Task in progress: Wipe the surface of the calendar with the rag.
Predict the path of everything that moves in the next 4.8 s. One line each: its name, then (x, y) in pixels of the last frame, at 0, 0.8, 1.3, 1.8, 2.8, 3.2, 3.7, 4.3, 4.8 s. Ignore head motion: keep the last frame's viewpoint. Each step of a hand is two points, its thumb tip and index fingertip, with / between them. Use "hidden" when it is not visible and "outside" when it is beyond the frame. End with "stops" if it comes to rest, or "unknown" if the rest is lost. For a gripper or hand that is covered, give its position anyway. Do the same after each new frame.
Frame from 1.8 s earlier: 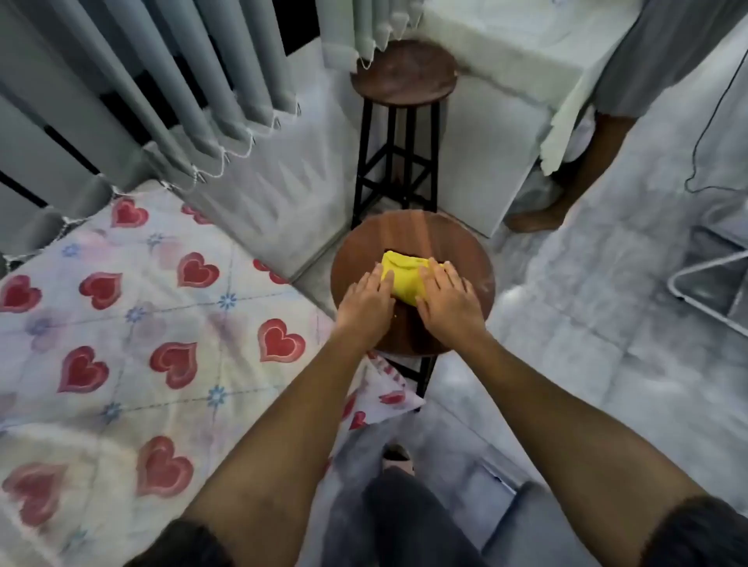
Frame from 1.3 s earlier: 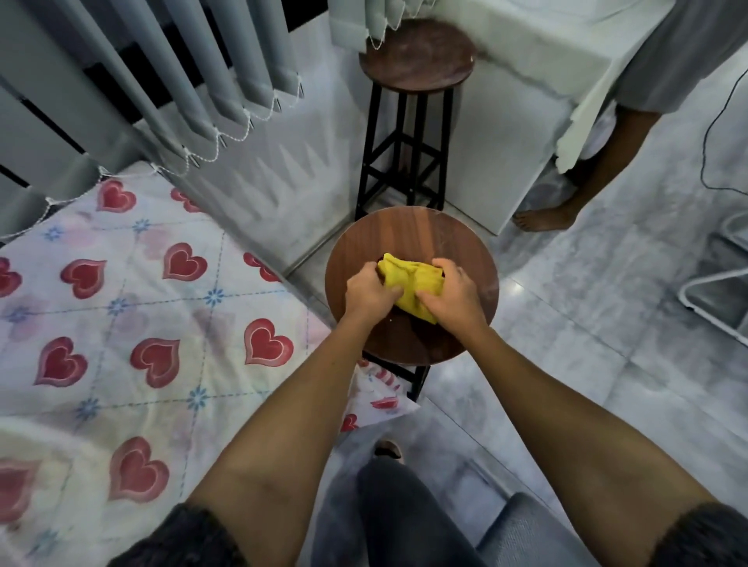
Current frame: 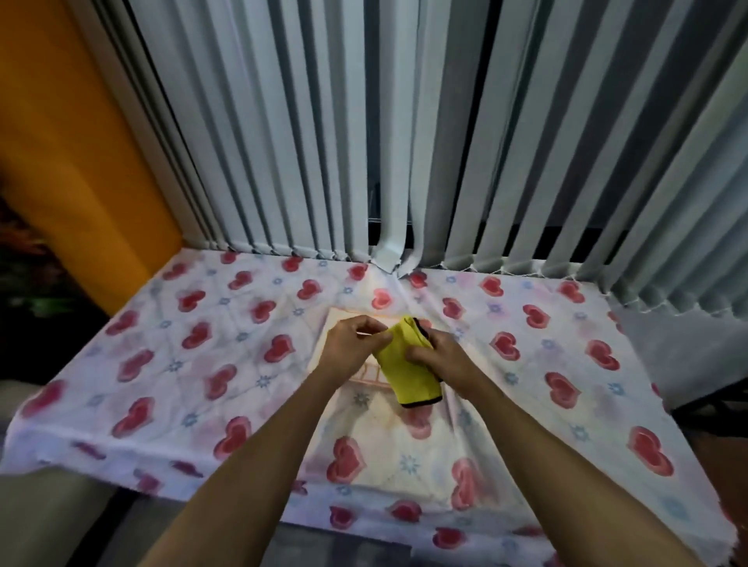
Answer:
yellow rag with black trim: (409, 362) (418, 322) (365, 338) (355, 328) (350, 334) (357, 340) (357, 352) (378, 363) (390, 351)
left hand: (389, 334)/(387, 332) (339, 363)/(318, 332) (325, 364)/(316, 350) (322, 372)/(318, 343) (316, 371)/(314, 345) (317, 373)/(315, 347) (318, 369)/(312, 355) (330, 350)/(331, 321) (346, 351)/(339, 349)
right hand: (405, 352)/(401, 341) (419, 314)/(422, 308) (341, 350)/(349, 322) (337, 338)/(345, 315) (340, 351)/(330, 319) (349, 353)/(336, 331) (347, 368)/(336, 344) (371, 377)/(359, 348) (381, 354)/(382, 328)

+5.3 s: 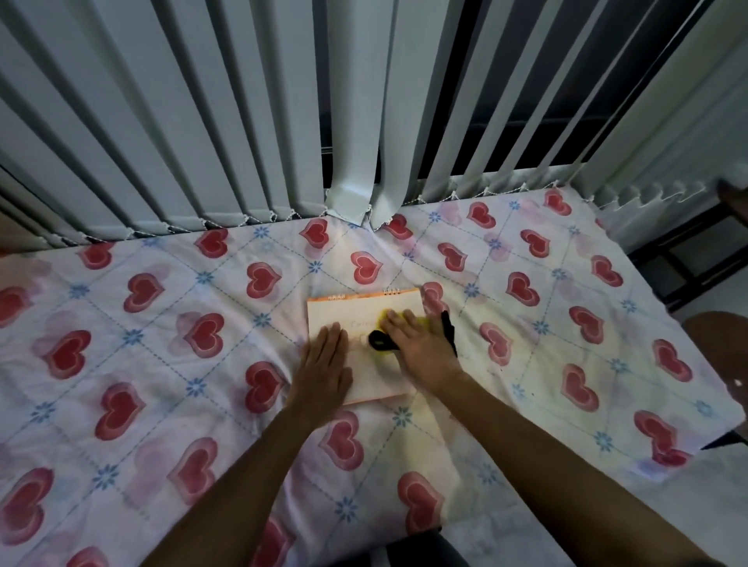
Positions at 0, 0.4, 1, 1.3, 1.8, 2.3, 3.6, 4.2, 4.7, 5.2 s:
yellow rag with black trim: (410, 332) (411, 321) (409, 308) (360, 323) (431, 367) (385, 330) (421, 376) (435, 384) (415, 382) (422, 309)
left hand: (348, 367)/(340, 340) (339, 369)/(316, 334) (344, 368)/(310, 330) (345, 361)/(313, 342) (344, 363)/(311, 333) (343, 370)/(307, 332) (339, 412)/(312, 344) (340, 414)/(312, 346) (338, 385)/(311, 341) (344, 386)/(326, 341)
right hand: (404, 341)/(383, 309) (400, 330)/(398, 308) (397, 322)/(396, 290) (351, 341)/(340, 309) (425, 386)/(414, 348) (384, 345)/(367, 312) (423, 394)/(396, 367) (444, 405)/(412, 382) (419, 398)/(389, 374) (424, 316)/(414, 292)

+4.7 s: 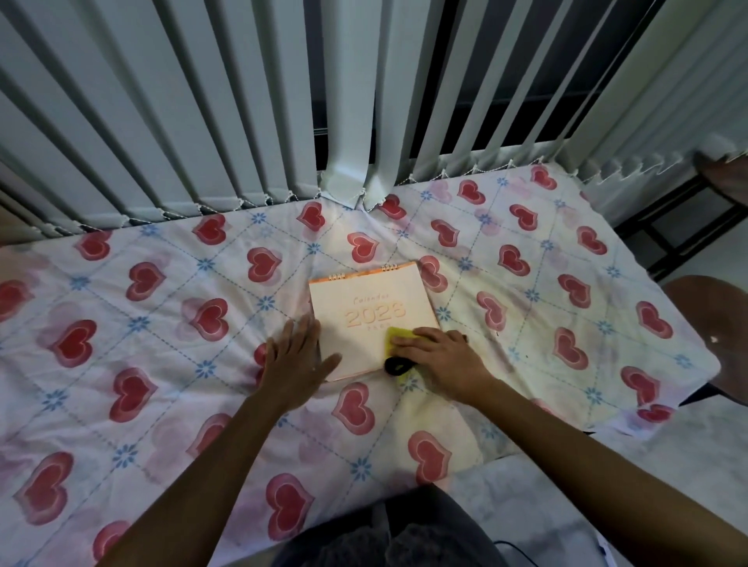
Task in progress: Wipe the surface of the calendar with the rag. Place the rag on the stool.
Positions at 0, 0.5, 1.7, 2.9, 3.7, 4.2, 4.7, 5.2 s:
yellow rag with black trim: (415, 351) (421, 280) (344, 326) (383, 333) (379, 369) (474, 333) (650, 368) outside
left hand: (343, 357)/(313, 318) (348, 359)/(328, 318) (330, 398)/(328, 373) (322, 356)/(323, 299) (324, 342)/(322, 298) (331, 338)/(327, 293) (530, 329)/(538, 320) (644, 358)/(674, 354)
right hand: (419, 366)/(390, 344) (421, 289)/(410, 267) (345, 332)/(316, 331) (381, 347)/(357, 325) (379, 385)/(355, 369) (463, 333)/(446, 321) (561, 323)/(550, 327) (684, 360)/(654, 354)

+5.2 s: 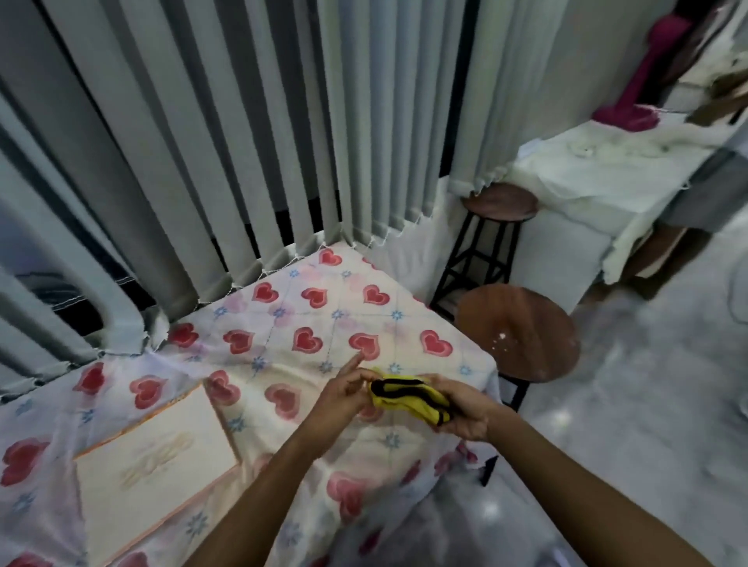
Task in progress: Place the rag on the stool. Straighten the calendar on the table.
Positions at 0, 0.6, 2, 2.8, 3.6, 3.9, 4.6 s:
yellow rag with black trim: (411, 399) (495, 375) (497, 362) (518, 334) stops
left hand: (375, 397)/(384, 386) (480, 369)/(484, 357) (509, 339)/(500, 318) (237, 404)/(212, 381) (108, 506)/(74, 498) (110, 496)/(84, 487) (102, 484)/(80, 495)
right hand: (420, 381)/(406, 384) (532, 377)/(528, 347) (536, 342)/(537, 323) (314, 354)/(309, 328) (195, 437)/(204, 418) (196, 428)/(205, 408) (195, 422)/(202, 398)

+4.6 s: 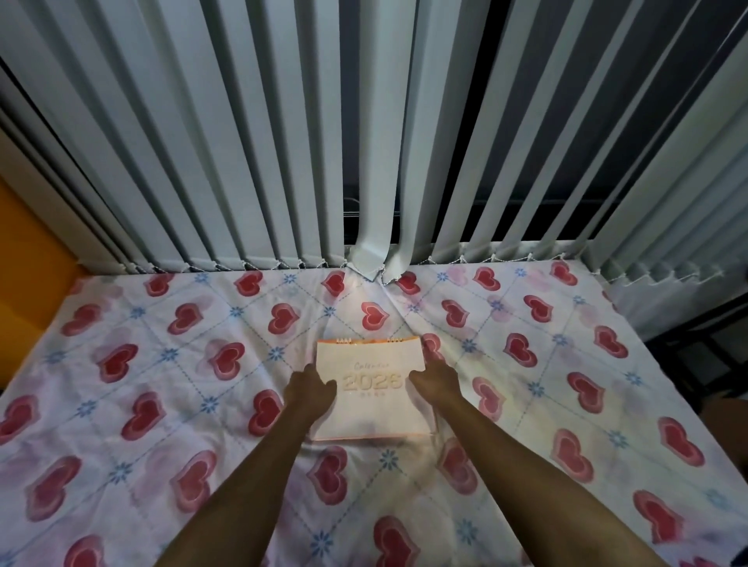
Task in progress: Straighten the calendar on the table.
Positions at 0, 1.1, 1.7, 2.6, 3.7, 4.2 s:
white and orange desk calendar: (370, 388) (388, 331) (391, 366) (397, 378) (385, 322) (358, 268)
left hand: (333, 379)/(312, 375) (330, 336)/(329, 326) (332, 368)/(329, 337) (335, 356)/(315, 327) (322, 316)/(333, 271) (311, 259)/(315, 223)
right hand: (414, 373)/(419, 352) (442, 323)/(436, 317) (446, 359)/(435, 341) (458, 343)/(463, 316) (432, 308)/(430, 266) (398, 263)/(396, 225)

